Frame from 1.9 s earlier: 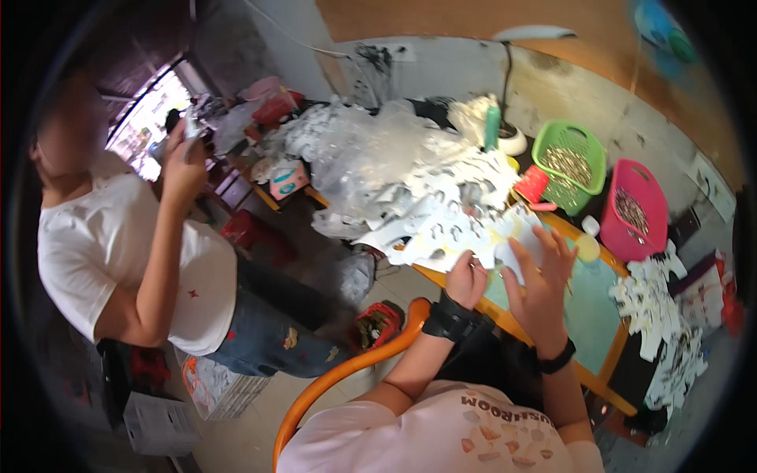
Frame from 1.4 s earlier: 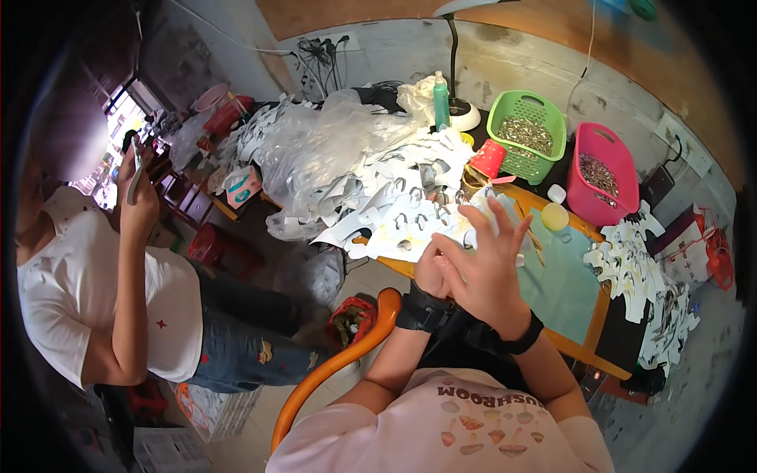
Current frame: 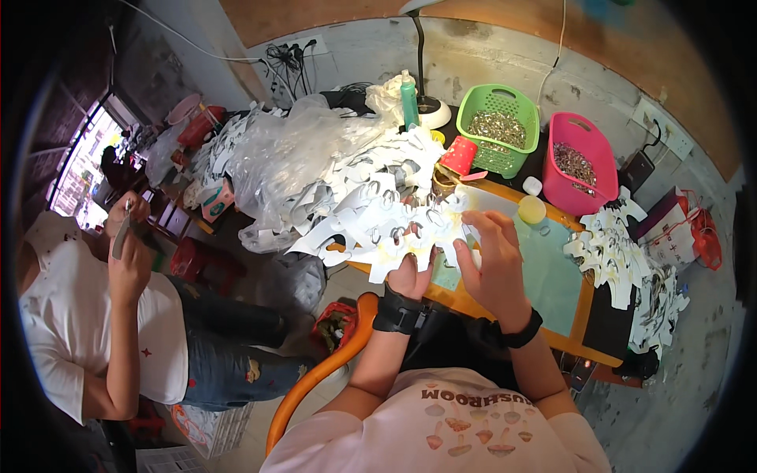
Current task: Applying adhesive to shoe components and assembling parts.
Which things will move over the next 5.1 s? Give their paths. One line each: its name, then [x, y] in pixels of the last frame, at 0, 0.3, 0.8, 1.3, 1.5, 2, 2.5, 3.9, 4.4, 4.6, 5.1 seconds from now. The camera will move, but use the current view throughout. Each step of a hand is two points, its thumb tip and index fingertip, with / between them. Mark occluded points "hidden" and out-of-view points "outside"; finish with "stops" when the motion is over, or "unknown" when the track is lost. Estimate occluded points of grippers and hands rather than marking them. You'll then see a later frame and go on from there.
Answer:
stack of white shoe pieces with metal rings: [455, 219] [454, 221] [460, 228] [465, 230] [497, 250] [549, 261] [565, 280] [551, 287] stops
white notched shoe piece with metal rings: hidden hidden hidden hidden hidden [533, 290] [548, 307] [480, 326] [473, 330] stops
white notched shoe piece with metal rings: hidden hidden hidden hidden hidden hidden hidden [563, 260] [545, 252] [517, 254] [499, 263]
left hand: [406, 230]/[412, 216] [403, 231]/[413, 219] [422, 237]/[424, 226] [472, 260]/[471, 244] [495, 272]/[499, 257] [538, 283]/[538, 248] [552, 283]/[553, 256] [479, 312]/[484, 309] [472, 313]/[478, 310] [466, 308]/[471, 310] [464, 305]/[470, 306]
right hand: [460, 247]/[465, 222] [454, 257]/[452, 229] [442, 261]/[431, 239] [470, 280]/[471, 269] [500, 297]/[509, 289] [551, 301]/[555, 303] [570, 296]/[570, 303] [574, 261]/[576, 261] [548, 226]/[546, 233] [505, 223]/[509, 230] [495, 228]/[496, 231]

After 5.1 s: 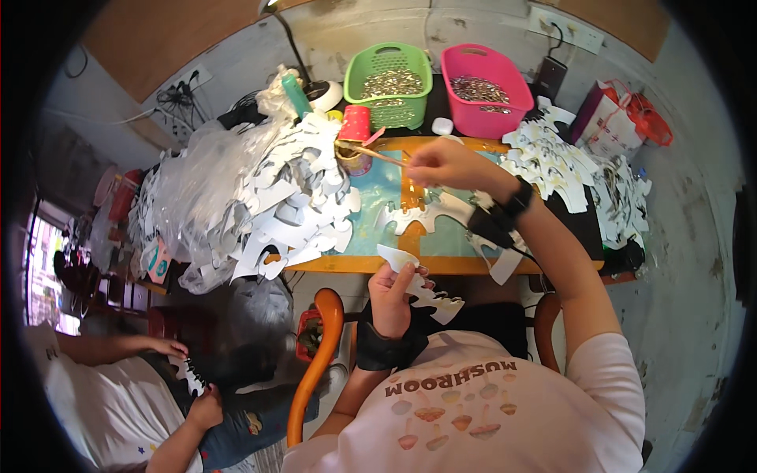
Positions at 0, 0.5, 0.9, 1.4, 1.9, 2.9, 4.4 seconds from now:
white notched shoe piece with metal rings: [423, 287] [425, 275] [422, 274] [417, 274] [410, 274] [423, 287] [418, 289]
left hand: [409, 266]/[416, 264] [412, 263]/[420, 257] [420, 269]/[421, 264] [415, 267]/[418, 262] [414, 270]/[416, 266] [423, 270]/[433, 276] [419, 274]/[420, 284]
right hand: [410, 178]/[414, 181] [439, 259]/[439, 251] [435, 267]/[441, 262] [427, 260]/[430, 254] [421, 263]/[426, 256] [437, 284]/[442, 288] [434, 289]/[431, 294]

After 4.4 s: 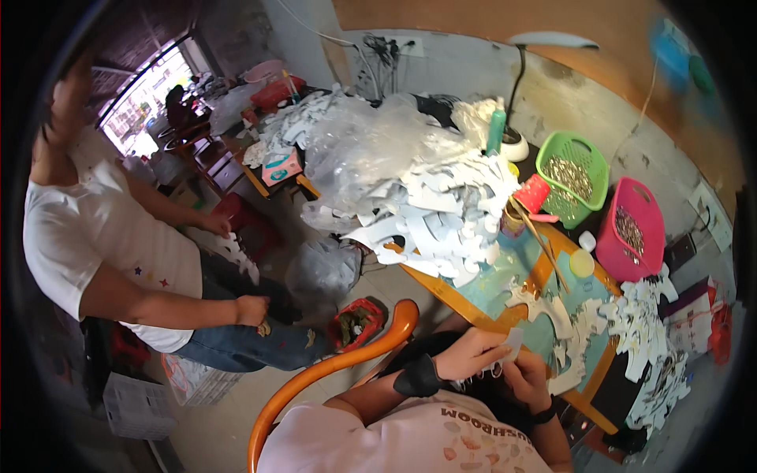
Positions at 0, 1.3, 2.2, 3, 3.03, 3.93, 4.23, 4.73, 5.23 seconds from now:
white notched shoe piece with metal rings: [497, 358] [501, 351] [498, 358] [505, 373] [505, 373] [478, 295] [487, 318] [499, 365] [506, 378]
left hand: [509, 349]/[502, 355] [499, 340]/[498, 339] [503, 347]/[502, 347] [505, 361]/[499, 363] [504, 362]/[498, 364] [447, 280]/[446, 279] [478, 315]/[475, 317] [493, 342]/[497, 363] [503, 364]/[499, 376]
right hand: [506, 366]/[500, 368] [513, 352]/[518, 353] [506, 357]/[510, 368] [515, 362]/[514, 368] [515, 362]/[514, 368] [510, 345]/[509, 340] [503, 331]/[505, 318] [509, 352]/[500, 361] [516, 364]/[507, 373]

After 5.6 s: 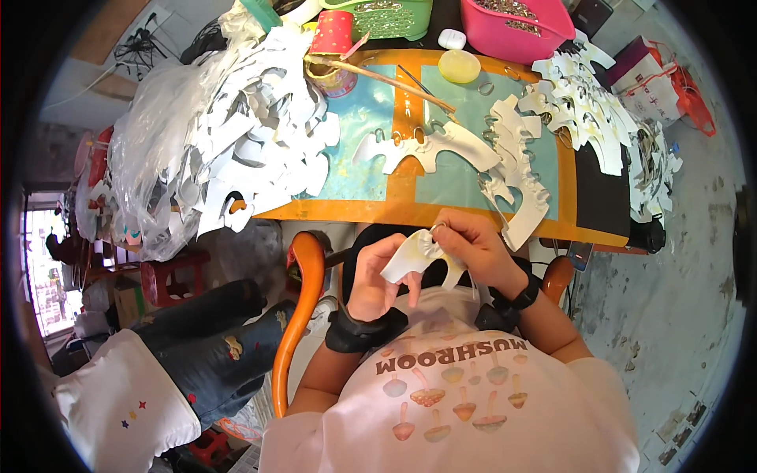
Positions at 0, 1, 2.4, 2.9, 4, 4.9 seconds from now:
stack of white shoe pieces with metal rings: [515, 168] [515, 168] [527, 164] [550, 190] [548, 177] [545, 182]
white notched shoe piece with metal rings: [423, 254] [409, 235] [381, 253] [631, 183] hidden hidden
white notched shoe piece with metal rings: [428, 147] [428, 147] [443, 214] [639, 148] hidden hidden
left hand: [399, 272]/[425, 253] [395, 225]/[413, 211] [350, 221]/[357, 228] [595, 120]/[602, 141] [474, 171]/[470, 161] [470, 178]/[471, 163]
right hand: [436, 238]/[434, 250] [534, 199]/[544, 185] [558, 182]/[572, 153] [631, 188]/[637, 178] [568, 187]/[581, 170] [572, 188]/[582, 176]

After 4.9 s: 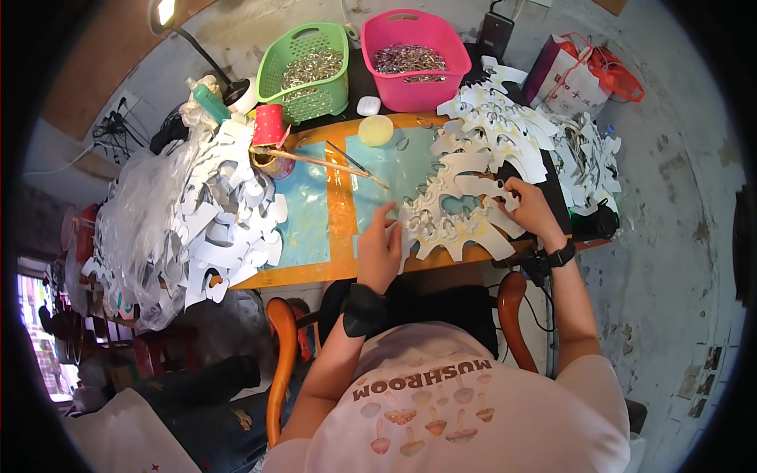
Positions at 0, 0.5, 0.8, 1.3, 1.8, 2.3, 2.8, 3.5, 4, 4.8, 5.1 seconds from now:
stack of white shoe pieces with metal rings: [459, 213] [449, 222] [508, 186] [588, 86] [489, 123] [483, 107] [479, 113] stops
plain white notched shoe piece: hidden hidden hidden hidden hidden hidden hidden [212, 138] [99, 169] [310, 223] [305, 231]
wooden glue brush: [313, 161] [313, 161] [313, 161] [313, 161] [313, 161] [313, 161] [313, 161] [294, 156] [301, 155] [314, 155] [310, 157]
left hand: [399, 227]/[398, 213] [432, 217]/[435, 201] [455, 212]/[455, 187] [378, 237]/[380, 234] [383, 243]/[382, 239] [388, 239]/[384, 234] [269, 223]/[264, 229] [203, 154]/[198, 147] [84, 216]/[78, 216] [293, 234]/[293, 226] [296, 242]/[294, 234]
right hand: [502, 208]/[509, 194] [451, 242]/[457, 195] [487, 191]/[496, 157] [557, 88]/[576, 59] [502, 164]/[509, 109] [502, 136]/[501, 96] [504, 164]/[501, 147] [341, 175]/[330, 157] [358, 166]/[349, 157] [371, 168]/[369, 154] [347, 216]/[336, 192]

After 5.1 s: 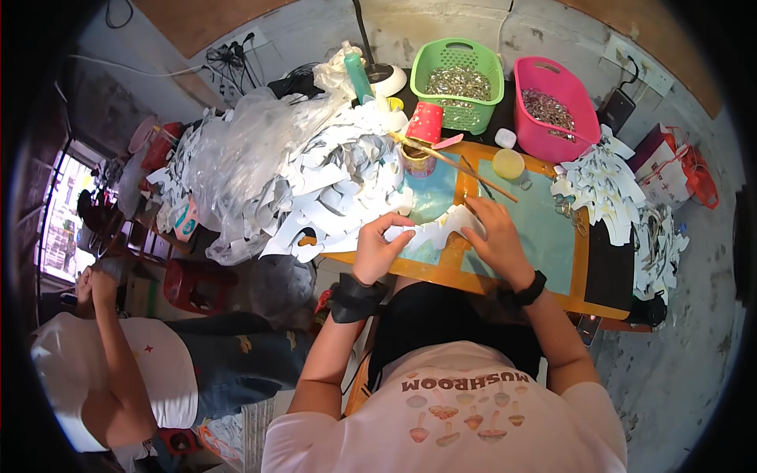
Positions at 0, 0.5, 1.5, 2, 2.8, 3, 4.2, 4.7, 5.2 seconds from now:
plain white notched shoe piece: [438, 229] [406, 222] [427, 242] [434, 229] stops
crumpled cream cloth: [332, 74] [332, 74] [332, 74] [332, 74] [347, 71] [325, 82] [400, 291] [413, 311] [433, 333]
left hand: [411, 235]/[411, 227] [394, 232]/[366, 219] [431, 245]/[432, 241] [453, 243]/[457, 242] [334, 60]/[318, 69] [310, 92]/[306, 91] [400, 285]/[392, 237] [393, 287]/[403, 267] [430, 322]/[423, 310]
right hand: [468, 230]/[468, 205] [446, 228]/[450, 225] [441, 236]/[442, 226] [506, 207]/[503, 195] [528, 280]/[525, 267] [532, 279]/[529, 267] [398, 266]/[420, 259] [437, 277]/[436, 272] [486, 188]/[469, 193]

